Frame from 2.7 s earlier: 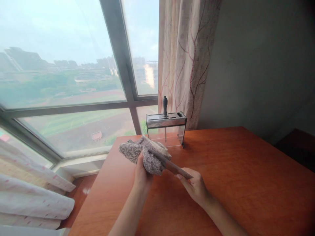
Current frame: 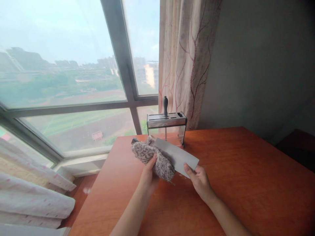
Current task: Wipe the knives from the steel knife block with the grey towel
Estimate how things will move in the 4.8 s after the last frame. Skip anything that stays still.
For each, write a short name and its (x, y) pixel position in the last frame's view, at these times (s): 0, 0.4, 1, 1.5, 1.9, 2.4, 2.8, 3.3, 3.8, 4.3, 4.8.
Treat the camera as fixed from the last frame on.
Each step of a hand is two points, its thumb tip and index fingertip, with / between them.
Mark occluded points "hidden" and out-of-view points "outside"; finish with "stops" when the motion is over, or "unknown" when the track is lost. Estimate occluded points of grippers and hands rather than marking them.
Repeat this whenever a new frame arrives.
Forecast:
grey fluffy towel: (154, 158) (140, 154) (152, 156) (145, 153) (134, 153) (148, 156) (130, 153) (142, 154) (133, 154) (133, 154) (143, 155)
cleaver with black handle: (171, 155) (169, 156) (173, 169) (167, 168) (158, 169) (167, 158) stops
left hand: (157, 155)/(160, 153) (141, 151)/(143, 146) (147, 152)/(151, 148) (145, 152)/(144, 148) (134, 150)/(134, 146) (148, 152)/(151, 150) (131, 150)/(132, 145) (146, 152)/(149, 149) (135, 151)/(136, 146) (134, 150)/(139, 144) (146, 152)/(147, 149)
right hand: (185, 166)/(180, 171) (183, 169)/(179, 170) (179, 180)/(172, 172) (178, 180)/(171, 172) (176, 183)/(166, 177) (180, 174)/(177, 177) (181, 173)/(182, 184) (184, 167)/(183, 176) (183, 170)/(183, 181) (185, 167)/(182, 173) (181, 171)/(181, 181)

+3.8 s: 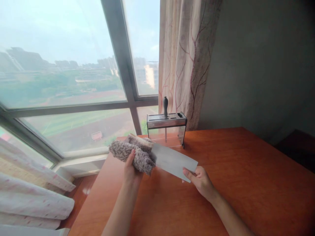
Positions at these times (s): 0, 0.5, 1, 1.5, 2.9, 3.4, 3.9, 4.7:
grey fluffy towel: (133, 154) (133, 154) (143, 156) (129, 154) (126, 152) (129, 160) (132, 157) (148, 159)
left hand: (135, 151)/(136, 146) (135, 150)/(139, 144) (146, 152)/(147, 149) (123, 151)/(127, 144) (135, 152)/(131, 149) (128, 160)/(132, 151) (122, 152)/(131, 144) (151, 155)/(155, 152)
right hand: (184, 171)/(184, 181) (185, 168)/(182, 173) (181, 172)/(181, 182) (187, 168)/(185, 171) (183, 173)/(180, 174) (190, 165)/(185, 164) (189, 164)/(183, 161) (180, 176)/(178, 177)

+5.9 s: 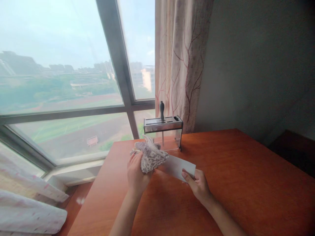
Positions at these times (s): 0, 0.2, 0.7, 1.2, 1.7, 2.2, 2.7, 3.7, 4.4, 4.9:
grey fluffy towel: (150, 156) (147, 156) (116, 159) (121, 156) (139, 161) (149, 166) (143, 164) (156, 170) (162, 174) (165, 176)
cleaver with black handle: (170, 165) (168, 165) (172, 158) (175, 153) (167, 162) (163, 160) (160, 163) (166, 157) (172, 154) (174, 150)
left hand: (149, 165)/(145, 157) (152, 164)/(148, 159) (115, 156)/(116, 152) (116, 156)/(120, 149) (139, 158)/(142, 151) (153, 161)/(157, 158) (144, 158)/(148, 156) (163, 171)/(160, 165) (170, 176)/(168, 171) (171, 178)/(170, 171)
right hand: (184, 173)/(182, 175) (183, 174)/(181, 176) (191, 166)/(190, 173) (196, 163)/(194, 166) (181, 171)/(178, 177) (176, 179)/(174, 192) (174, 184)/(171, 199) (177, 145)/(173, 143) (158, 125)/(159, 119) (162, 118)/(165, 113)

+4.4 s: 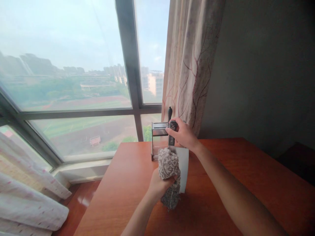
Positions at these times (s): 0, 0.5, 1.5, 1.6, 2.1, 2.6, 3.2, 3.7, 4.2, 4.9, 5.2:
cleaver with black handle: (180, 157) (183, 153) (173, 105) (170, 103) (160, 103) (160, 104) (171, 108) hidden hidden (160, 130) (159, 136)
left hand: (177, 178)/(175, 173) (178, 180)/(177, 173) (172, 171)/(170, 168) (171, 170)/(170, 168) (168, 168)/(169, 167) stops
right hand: (169, 129)/(170, 123) (173, 122)/(175, 118) (168, 69)/(170, 62) (162, 68)/(164, 62) (148, 76)/(149, 69) (150, 78)/(151, 70) (176, 80)/(179, 76) unknown

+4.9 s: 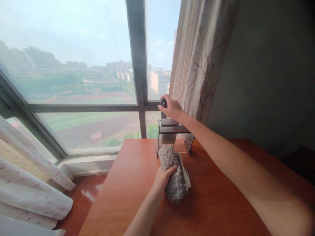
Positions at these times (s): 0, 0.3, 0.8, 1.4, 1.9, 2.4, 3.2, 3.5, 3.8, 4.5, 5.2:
grey fluffy towel: (174, 174) (174, 174) (174, 175) (176, 175) (172, 172) (173, 170) (172, 169) (173, 169) (174, 171) (185, 190) (186, 191)
cleaver with black handle: (169, 127) (168, 133) stops
honing steel with black handle: (175, 137) (175, 137) (175, 137) (175, 137) (176, 122) (176, 119) (186, 91) (200, 87) (202, 127) (183, 149) (184, 152)
left hand: (177, 166)/(176, 165) (176, 166)/(176, 164) (177, 166)/(176, 165) (176, 166)/(176, 162) (156, 156)/(175, 157) (157, 157)/(175, 158) (156, 157)/(174, 157) (156, 157)/(174, 156) (160, 158)/(178, 159) (184, 175)/(190, 170) (185, 174)/(190, 170)
right hand: (159, 106)/(161, 100) (160, 111)/(162, 105) (161, 115)/(162, 106) (172, 102)/(172, 96) (174, 113)/(177, 105) (175, 109)/(175, 105) (189, 63)/(190, 66) (205, 54)/(207, 52) (208, 91)/(206, 90) (184, 132)/(184, 134) (186, 138)/(186, 140)

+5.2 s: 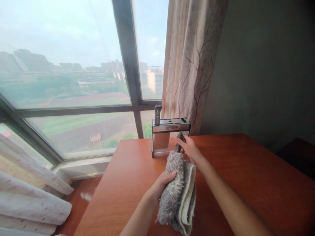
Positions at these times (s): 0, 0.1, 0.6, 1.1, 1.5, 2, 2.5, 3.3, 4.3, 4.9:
grey fluffy towel: (178, 191) (178, 192) (183, 199) (181, 194) (182, 191) (181, 190) (180, 188) (181, 190) (134, 156) (148, 157)
honing steel with black handle: (178, 151) (178, 151) (194, 155) (187, 152) (182, 152) (182, 150) (175, 149) (180, 148) (163, 167) (167, 171)
left hand: (177, 174)/(183, 169) (176, 173)/(182, 168) (182, 190)/(190, 186) (182, 179)/(186, 177) (183, 177)/(186, 175) (182, 178)/(185, 175) (176, 172)/(181, 170) (181, 177)/(185, 173) (127, 156)/(131, 147) (147, 155)/(147, 149)
right hand: (177, 137)/(178, 139) (177, 139)/(177, 141) (201, 131)/(199, 128) (195, 132)/(193, 131) (180, 137)/(182, 133) (180, 129)/(182, 125) (173, 135)/(172, 134) (179, 121)/(182, 121) (181, 172)/(179, 173) (172, 177)/(168, 172)

